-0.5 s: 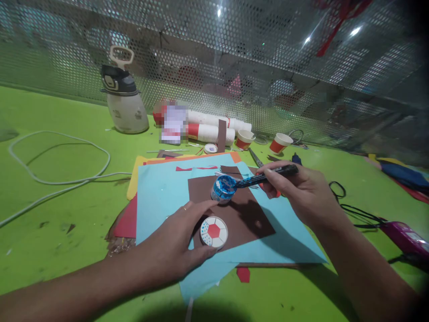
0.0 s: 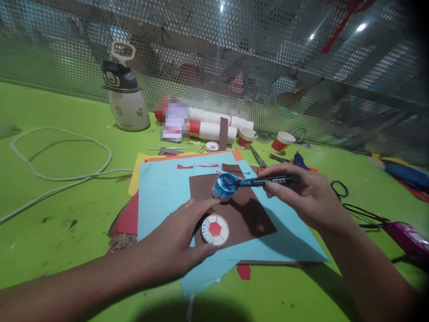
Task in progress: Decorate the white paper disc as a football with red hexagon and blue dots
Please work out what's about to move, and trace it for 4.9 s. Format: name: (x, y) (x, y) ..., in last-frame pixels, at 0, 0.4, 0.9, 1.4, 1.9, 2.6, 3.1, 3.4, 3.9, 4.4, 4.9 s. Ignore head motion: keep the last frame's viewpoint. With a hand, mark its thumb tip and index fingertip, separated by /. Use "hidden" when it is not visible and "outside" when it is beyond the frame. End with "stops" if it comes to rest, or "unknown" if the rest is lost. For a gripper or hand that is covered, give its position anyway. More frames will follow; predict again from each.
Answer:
black marker pen: (267, 181) (291, 180) (245, 208) (243, 210) (245, 211) (241, 212) (245, 213) (244, 212) (243, 211) (249, 212) (250, 210)
left hand: (213, 242)/(221, 203) (213, 246)/(220, 206) (216, 247)/(225, 205) stops
right hand: (266, 185)/(260, 178) (293, 168)/(292, 175) (241, 205)/(242, 207) (241, 207)/(241, 210) (242, 209)/(241, 210) (239, 212)/(237, 211) (242, 210)/(241, 212) (242, 211)/(241, 213) (241, 211)/(240, 210) (246, 208)/(245, 211) (246, 207)/(246, 211)

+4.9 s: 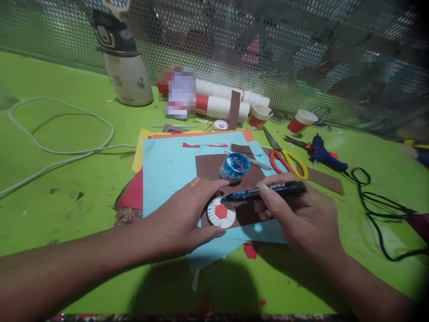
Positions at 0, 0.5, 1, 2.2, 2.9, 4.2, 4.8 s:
right hand: (259, 187)/(259, 192) (255, 187)/(255, 192) (254, 190)/(253, 192) (256, 192)/(257, 194) (255, 195)/(255, 195) (254, 195)/(256, 195) (260, 192)/(262, 193)

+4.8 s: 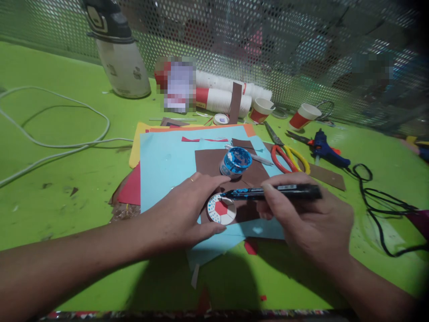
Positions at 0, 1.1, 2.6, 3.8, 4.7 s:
black marker pen: (269, 192) (263, 194) (261, 194) (265, 194) (287, 179)
left hand: (223, 224)/(236, 184) (222, 225)/(233, 183) (222, 225)/(234, 186) (222, 224)/(235, 183) (220, 221)/(230, 172)
right hand: (263, 187)/(265, 189) (255, 191)/(255, 193) (254, 192)/(254, 195) (260, 188)/(262, 192) (289, 171)/(281, 170)

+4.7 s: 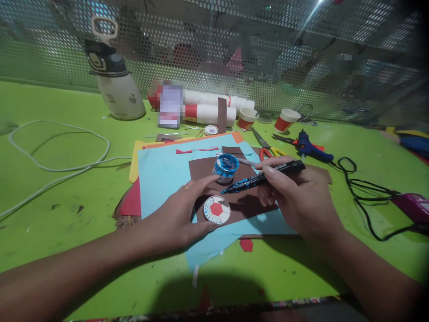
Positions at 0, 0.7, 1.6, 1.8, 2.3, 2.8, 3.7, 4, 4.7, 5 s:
black marker pen: (263, 178) (250, 187) (245, 194) (243, 193) (249, 191) (245, 193) (237, 152) (238, 153) (256, 143) (248, 156)
right hand: (264, 171)/(258, 171) (247, 185)/(244, 185) (241, 196)/(239, 193) (239, 196)/(237, 192) (244, 191)/(243, 191) (240, 195)/(240, 193) (229, 154)/(229, 159) (231, 153)/(231, 158) (254, 137)/(256, 144) (242, 161)/(239, 157)

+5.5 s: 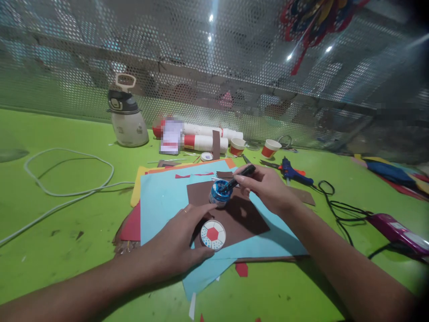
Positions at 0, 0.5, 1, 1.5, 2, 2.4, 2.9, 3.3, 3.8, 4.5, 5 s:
black marker pen: (241, 176) (242, 175) (242, 175) (241, 177) (244, 174) (242, 176) (241, 177) (249, 177) (240, 190) (241, 185) (238, 193)
left hand: (210, 248)/(218, 207) (210, 249)/(218, 208) (208, 250)/(218, 207) (209, 247)/(218, 211) (210, 250)/(217, 215) (210, 207)/(207, 174) (224, 208)/(225, 175) (225, 207)/(227, 175) (222, 209)/(232, 176) stops
right hand: (234, 177)/(236, 178) (243, 167)/(248, 175) (236, 176)/(239, 178) (238, 171)/(244, 182) (246, 164)/(251, 176) (243, 166)/(248, 177) (240, 170)/(243, 178) (250, 172)/(249, 176) (236, 197)/(233, 194) (234, 191)/(231, 189) (231, 197)/(229, 197)

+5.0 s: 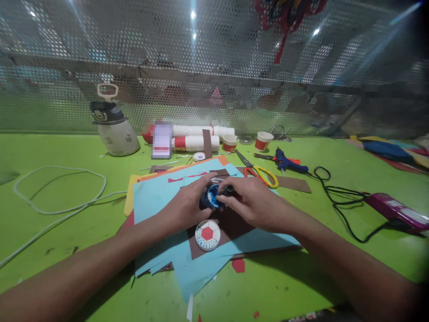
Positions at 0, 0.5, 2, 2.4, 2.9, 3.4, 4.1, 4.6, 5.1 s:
black marker pen: (227, 191) (225, 190) (230, 176) (234, 183) (239, 185) (231, 181) (234, 179) (246, 171) (244, 184)
right hand: (220, 196)/(219, 195) (219, 195)/(218, 197) (225, 174)/(227, 180) (237, 187)/(227, 184) (245, 189)/(235, 185) (228, 175)/(237, 182) (229, 165)/(243, 180) (244, 158)/(251, 170) (249, 183)/(244, 179)

